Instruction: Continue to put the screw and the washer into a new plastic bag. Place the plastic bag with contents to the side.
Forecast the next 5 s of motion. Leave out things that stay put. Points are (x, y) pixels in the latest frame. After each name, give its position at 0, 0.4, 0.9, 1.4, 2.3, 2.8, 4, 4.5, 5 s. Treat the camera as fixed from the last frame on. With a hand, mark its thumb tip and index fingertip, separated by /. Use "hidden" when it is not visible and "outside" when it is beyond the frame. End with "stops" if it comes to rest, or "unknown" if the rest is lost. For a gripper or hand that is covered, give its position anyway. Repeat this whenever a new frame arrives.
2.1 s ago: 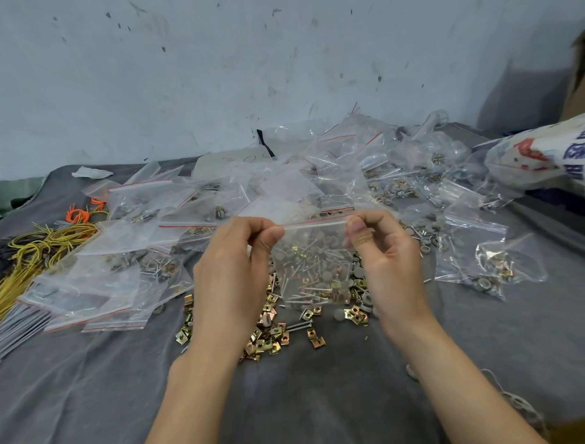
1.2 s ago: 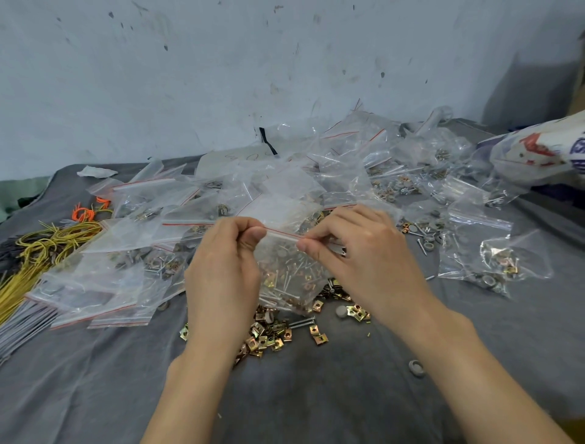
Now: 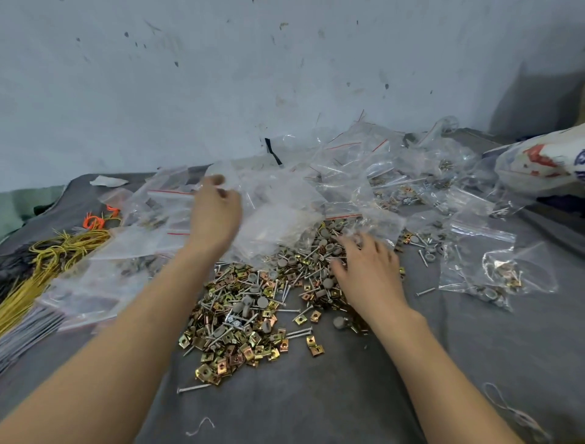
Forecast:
clear zip bag with red seal: hidden hidden (298, 207) (332, 192) (292, 236) (306, 241) (305, 260) (337, 287) (327, 281)
left hand: (232, 191)/(222, 177) (324, 227)/(315, 217) (320, 223)/(325, 227) (277, 155)/(285, 152) (293, 238)/(300, 233) (304, 238)/(317, 237) (320, 259)/(323, 256) (333, 281)/(346, 278) (331, 287)/(329, 261)
right hand: (336, 256)/(340, 234) (352, 250)/(356, 225) (354, 241)/(357, 224) (368, 200)/(350, 201) (303, 235)/(291, 229) (314, 249)/(307, 227) (308, 288)/(303, 241) (325, 303)/(323, 255) (322, 297)/(318, 248)

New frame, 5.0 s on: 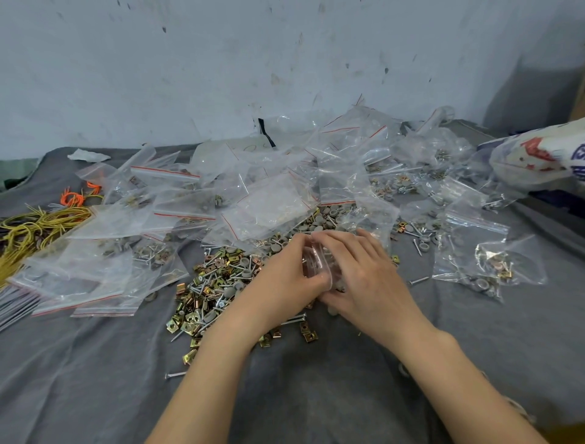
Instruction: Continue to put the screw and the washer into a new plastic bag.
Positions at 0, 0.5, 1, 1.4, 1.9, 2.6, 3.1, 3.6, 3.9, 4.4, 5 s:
clear zip bag with red seal: (324, 267) (339, 252) (332, 248) (329, 248) (336, 243) (335, 242) (331, 243) (334, 249) (339, 248) (350, 232) (351, 231)
left hand: (327, 274)/(326, 247) (304, 229)/(318, 235) (317, 240)/(319, 240) (328, 259)/(329, 253) (294, 277)/(279, 259) (289, 269)/(292, 256) (276, 217)/(286, 215) (331, 231)/(335, 230) (338, 228)/(334, 230) (294, 234)/(298, 233) (289, 255)/(283, 251)
right hand: (317, 284)/(315, 234) (323, 253)/(330, 230) (313, 252)/(323, 222) (329, 256)/(322, 224) (324, 242)/(331, 219) (324, 239)/(330, 218) (317, 247)/(326, 218) (316, 253)/(326, 213) (319, 253)/(332, 211) (336, 234)/(350, 198) (338, 232)/(353, 196)

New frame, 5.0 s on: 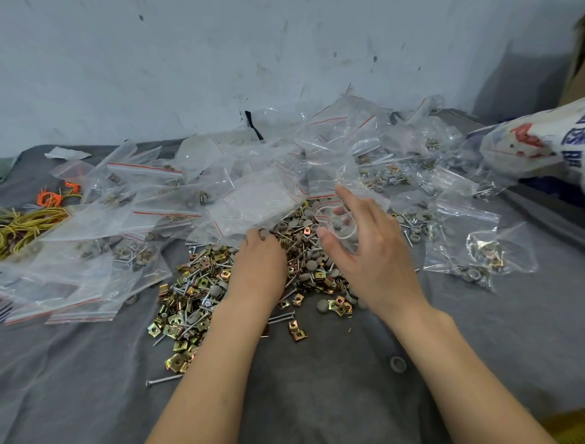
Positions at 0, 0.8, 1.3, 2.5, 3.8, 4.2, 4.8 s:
clear zip bag with red seal: (338, 224) (322, 227) (328, 232) (337, 224) (334, 223) (347, 215) (356, 209)
left hand: (277, 251)/(271, 247) (277, 197)/(278, 184) (322, 209)/(325, 203) (289, 246)/(292, 229) (282, 242)/(289, 233) (346, 251)/(327, 222) (343, 257)/(339, 238)
right hand: (325, 225)/(340, 187) (307, 233)/(322, 193) (310, 236)/(324, 196) (325, 227)/(339, 187) (321, 225)/(334, 188) (337, 218)/(351, 181) (342, 211)/(362, 175)

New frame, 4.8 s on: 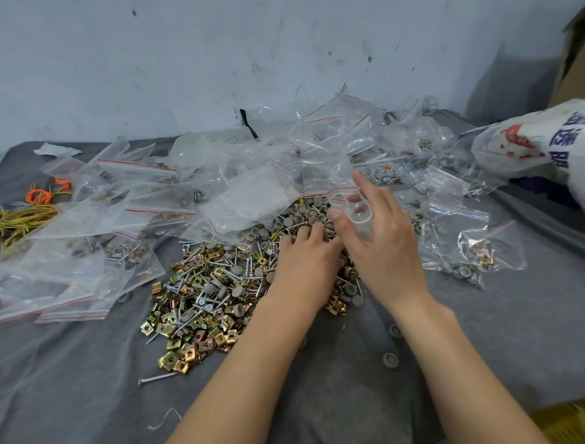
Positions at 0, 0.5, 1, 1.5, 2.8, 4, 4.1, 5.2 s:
clear zip bag with red seal: (350, 207) (351, 211) (332, 219) (338, 233) (371, 203) (345, 213) stops
left hand: (337, 255)/(333, 236) (301, 238)/(293, 239) (310, 188)/(312, 190) (335, 212)/(344, 217) (314, 244)/(324, 237) (300, 192)/(296, 189) (313, 185)/(314, 184) (368, 224)/(364, 230)
right hand: (336, 209)/(356, 173) (338, 211)/(357, 176) (315, 223)/(332, 182) (317, 238)/(328, 191) (358, 204)/(378, 169) (330, 213)/(349, 175) (328, 215)/(347, 175) (330, 225)/(351, 174)

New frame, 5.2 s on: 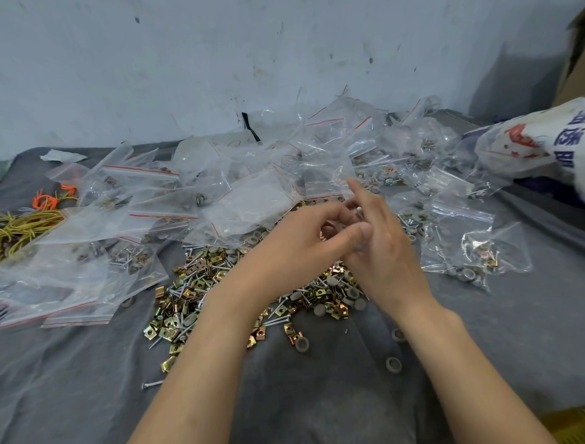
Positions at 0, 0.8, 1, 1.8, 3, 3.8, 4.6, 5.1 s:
clear zip bag with red seal: (347, 220) (362, 213) (361, 213) (362, 214) (353, 218) (353, 218) (347, 223) (332, 231)
left hand: (369, 228)/(365, 234) (305, 235)/(297, 226) (305, 247)/(301, 243) (323, 261)/(323, 255) (265, 252)/(290, 249) (258, 250)/(280, 249) (286, 265)/(297, 256) (306, 223)/(313, 206)
right hand: (331, 228)/(352, 177) (346, 212)/(374, 177) (343, 212)/(373, 173) (346, 214)/(372, 175) (335, 214)/(362, 174) (336, 213)/(361, 175) (331, 221)/(348, 180) (315, 236)/(329, 189)

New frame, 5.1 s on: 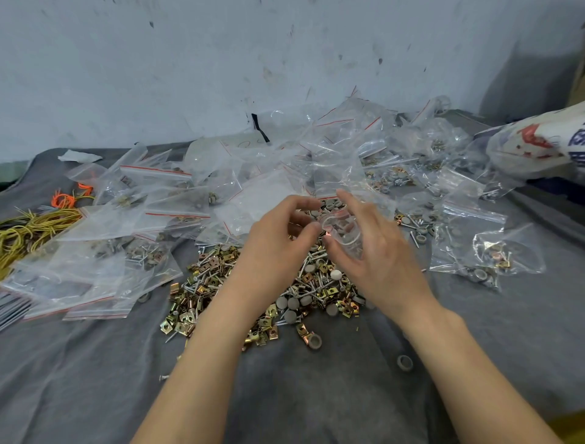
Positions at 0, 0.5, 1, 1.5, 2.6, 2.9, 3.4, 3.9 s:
clear zip bag with red seal: (344, 230) (349, 234) (351, 230) (363, 222) (358, 225) (358, 224) (354, 226) (359, 238)
left hand: (319, 222)/(325, 205) (341, 213)/(342, 197) (315, 202)/(326, 195) (344, 268)/(342, 251) (303, 248)/(323, 224) (289, 256)/(308, 240) (319, 196)/(323, 181) (356, 221)/(360, 220)
right hand: (328, 235)/(341, 189) (330, 244)/(341, 193) (334, 237)/(347, 190) (347, 223)/(363, 179) (342, 227)/(356, 181) (341, 226)/(357, 181) (336, 232)/(350, 184) (337, 247)/(347, 194)

